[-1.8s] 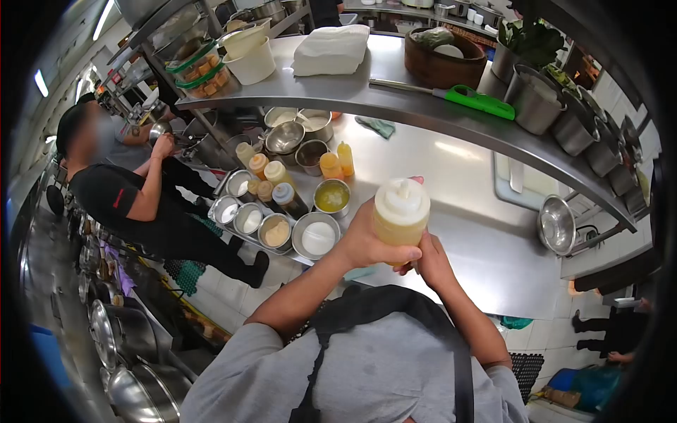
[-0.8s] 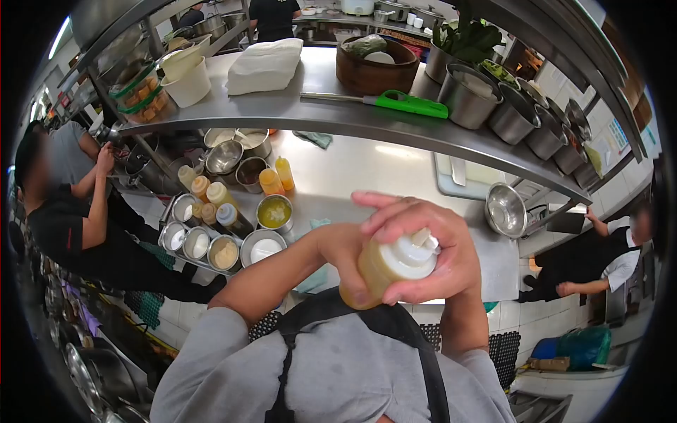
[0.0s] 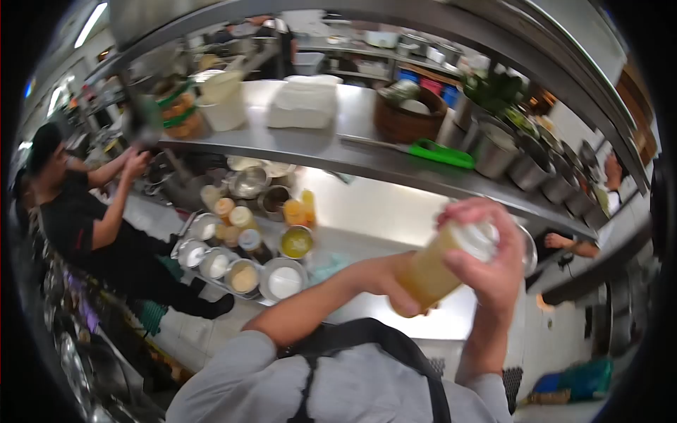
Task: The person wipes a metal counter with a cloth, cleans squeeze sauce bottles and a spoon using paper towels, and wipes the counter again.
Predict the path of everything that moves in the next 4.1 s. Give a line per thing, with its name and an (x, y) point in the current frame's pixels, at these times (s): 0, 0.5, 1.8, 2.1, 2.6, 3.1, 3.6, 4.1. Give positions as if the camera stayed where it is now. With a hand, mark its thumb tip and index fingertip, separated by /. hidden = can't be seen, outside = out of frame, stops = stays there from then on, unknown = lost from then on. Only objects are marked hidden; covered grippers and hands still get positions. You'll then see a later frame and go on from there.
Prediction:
large squeeze bottle of yellow oil with white cap: (442, 266) (453, 271) (452, 222) (453, 208) (447, 227) (343, 236) (373, 220) (319, 229)
small crumpled white paper towel: hidden hidden (494, 202) (526, 251) (549, 296) (558, 321) hidden hidden
left hand: (417, 316)/(450, 282) (424, 312)/(460, 279) (448, 267)/(440, 226) (439, 266)/(439, 208) (447, 267)/(441, 218) (342, 267)/(348, 222) (372, 250)/(375, 204) (309, 263)/(323, 208)
right hand: (447, 259)/(462, 219) (480, 245)/(517, 166) (505, 204)/(482, 178) (471, 234)/(461, 211) (495, 220)/(484, 199) (569, 318)/(570, 315) (564, 310)/(564, 317) (569, 310)/(568, 313)

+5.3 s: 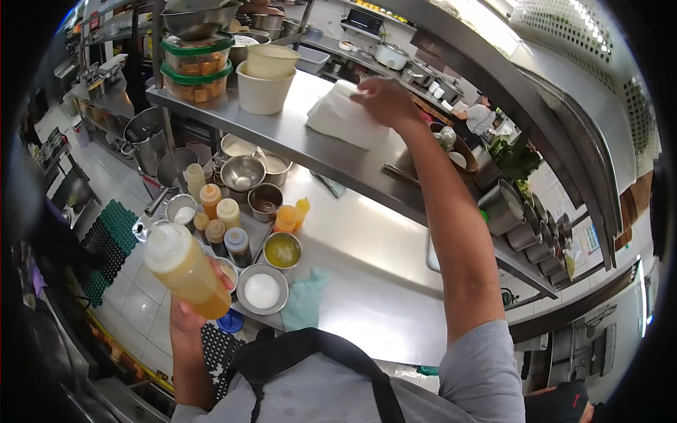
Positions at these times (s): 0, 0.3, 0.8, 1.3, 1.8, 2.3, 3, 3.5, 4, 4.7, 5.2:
large squeeze bottle of yellow oil with white cap: (187, 272) (184, 275) (217, 284) (224, 288) (258, 263) (378, 199) (413, 183) (385, 220) (376, 277) (276, 203) (265, 212)
white paper towel: (344, 109) (343, 106) (345, 103) (340, 106) (377, 146) (428, 173) (437, 211) (411, 265) (375, 287) (337, 307) (376, 305)
left hand: (180, 307)/(205, 255) (177, 308)/(201, 263) (214, 324)/(234, 275) (219, 327)/(233, 272) (254, 303)/(251, 249) (385, 260)/(356, 199) (339, 162)/(391, 150) (424, 209)/(409, 169) (398, 298)/(402, 258) (293, 216)/(277, 182) (266, 225)/(265, 200)
right hand: (354, 92)/(362, 85) (356, 102)/(355, 103) (356, 104)/(358, 105) (353, 101)/(357, 99) (377, 131)/(369, 111) (457, 159)/(419, 129) (430, 190)/(434, 140) (422, 232)/(384, 218) (382, 259)/(360, 252) (347, 284)/(324, 291) (380, 295)/(372, 292)

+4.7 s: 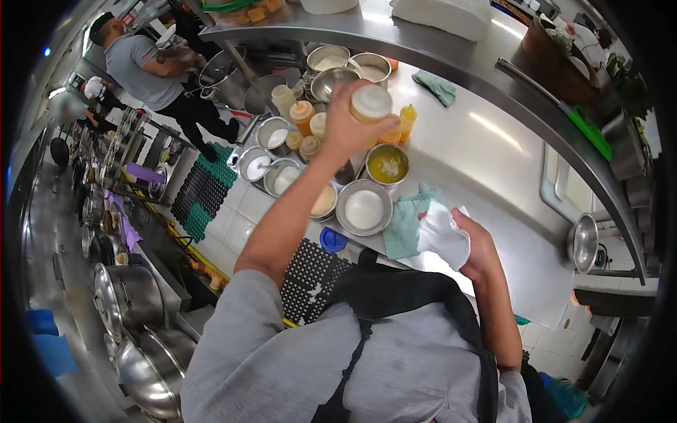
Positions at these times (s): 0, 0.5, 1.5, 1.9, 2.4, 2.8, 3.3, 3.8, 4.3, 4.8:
large squeeze bottle of yellow oil with white cap: (372, 110) (362, 121) (348, 137) stops
white paper towel: (442, 235) (485, 237) (513, 265) (517, 282) (579, 348) hidden hidden hidden hidden hidden
long metal spoon: (268, 166) (268, 166) (268, 166) (268, 166) (268, 166) (268, 166) (268, 166) (268, 166) (229, 160) (240, 169)
left hand: (394, 123)/(370, 85) (365, 136)/(361, 109) (534, 293)/(548, 252) (518, 282)/(534, 266) (487, 325)/(489, 308) (392, 304)/(384, 294) (334, 314)/(330, 308) (270, 208)/(271, 206) (221, 150)/(224, 147) (190, 176)/(194, 170)
right hand: (456, 208)/(430, 214) (491, 226)/(482, 220) (513, 234)/(506, 226) (523, 292)/(502, 285) (581, 343)/(580, 342) (521, 346)/(522, 344) (445, 343)/(445, 343) (411, 320)/(409, 325) (416, 322)/(414, 326) (418, 323)/(419, 324)

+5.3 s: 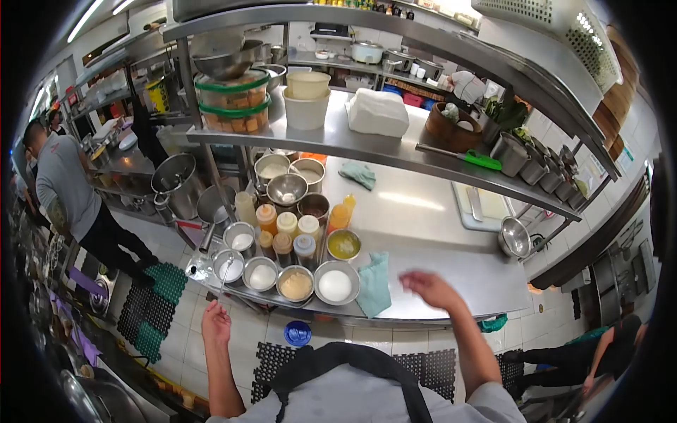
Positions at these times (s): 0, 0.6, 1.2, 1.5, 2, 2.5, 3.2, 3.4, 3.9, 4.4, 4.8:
white paper towel: (378, 108) (368, 108) (368, 107) (368, 107) (374, 105) (388, 112) (373, 251) (397, 277) (449, 267) (465, 261) (440, 247)
long metal spoon: (224, 279) (268, 302) (244, 316) (257, 309) (260, 307) (269, 303) (359, 281) (382, 289) (435, 276) (439, 278) (452, 244)
left hand: (217, 306)/(214, 300) (274, 337)/(275, 328) (251, 343)/(249, 337) (263, 340)/(260, 333) (268, 339)/(265, 330) (274, 338)/(274, 328) (342, 313)/(351, 304) (363, 309)/(371, 309) (410, 297)/(414, 301) (428, 289)/(430, 286) (421, 240)/(425, 211)
right hand: (405, 286)/(403, 282) (382, 103)/(383, 101) (379, 107)/(381, 104) (377, 107)/(380, 104) (388, 107)/(387, 104) (407, 113)/(402, 106) (382, 255)/(376, 238) (407, 268)/(403, 265) (473, 265)/(462, 257) (476, 258)/(466, 251) (457, 243)/(444, 235)

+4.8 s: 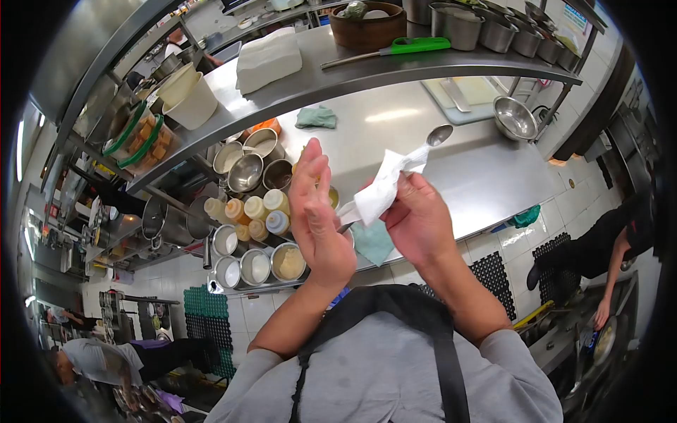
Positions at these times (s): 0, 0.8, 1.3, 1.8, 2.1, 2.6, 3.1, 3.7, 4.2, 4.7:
white paper towel: (383, 185) (387, 160) (385, 184) (383, 208) (401, 194) (408, 209) (400, 256) (391, 262) (430, 222) (409, 215)
long metal spoon: (394, 178) (401, 138) (387, 152) (397, 178) (425, 165) (421, 185) (393, 195) (360, 200) (385, 215) (397, 250)
left hand: (308, 210)/(319, 158) (400, 208)/(399, 166) (424, 246)/(424, 183) (410, 256)/(412, 195) (396, 251)/(408, 197) (394, 233)/(394, 213) (393, 231)/(404, 211) (370, 217)/(381, 220) (378, 248)/(387, 258) (385, 274)/(387, 284)
right hand: (402, 173)/(383, 167) (374, 183)/(362, 175) (381, 208)/(358, 204) (385, 237)/(367, 226) (399, 225)/(385, 215) (407, 218)/(400, 210) (400, 225)/(384, 231) (391, 247)/(382, 254) (432, 223)/(431, 213) (413, 215)/(412, 210)

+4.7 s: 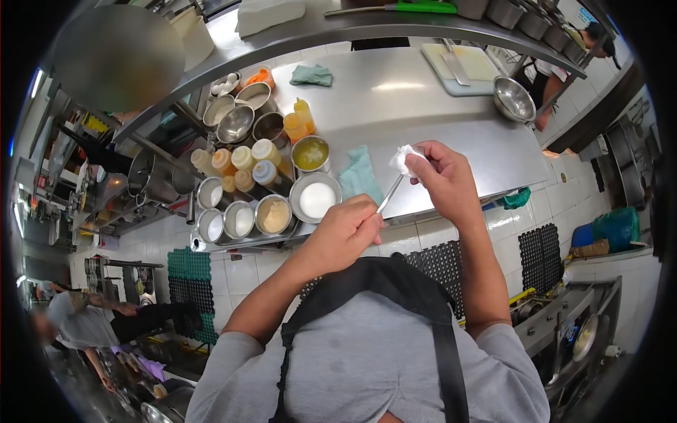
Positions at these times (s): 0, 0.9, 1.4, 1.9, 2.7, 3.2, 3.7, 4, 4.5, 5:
white paper towel: (404, 160) (404, 160) (403, 158) (394, 159) (408, 214) (408, 160) (409, 143) (404, 149) (407, 113) (399, 97)
long metal spoon: (389, 195) (381, 183) (387, 195) (380, 197) (379, 222) (381, 184) (389, 182) (381, 185) (366, 159) (361, 155)
left hand: (376, 219)/(377, 232) (368, 207)/(370, 221) (377, 220)/(367, 225) (369, 222)/(366, 228) (363, 237)/(354, 237) (367, 205)/(358, 206) (380, 201)/(370, 206) (374, 195)/(367, 214) (282, 157)/(341, 132) (259, 158)/(323, 130)
right hand: (409, 160)/(407, 156) (420, 160)/(398, 149) (403, 162)/(399, 156) (400, 162)/(390, 155) (422, 208)/(419, 204) (421, 158)/(409, 150) (415, 155)/(404, 146) (412, 153)/(400, 149) (413, 121)/(403, 115) (405, 105)/(385, 95)

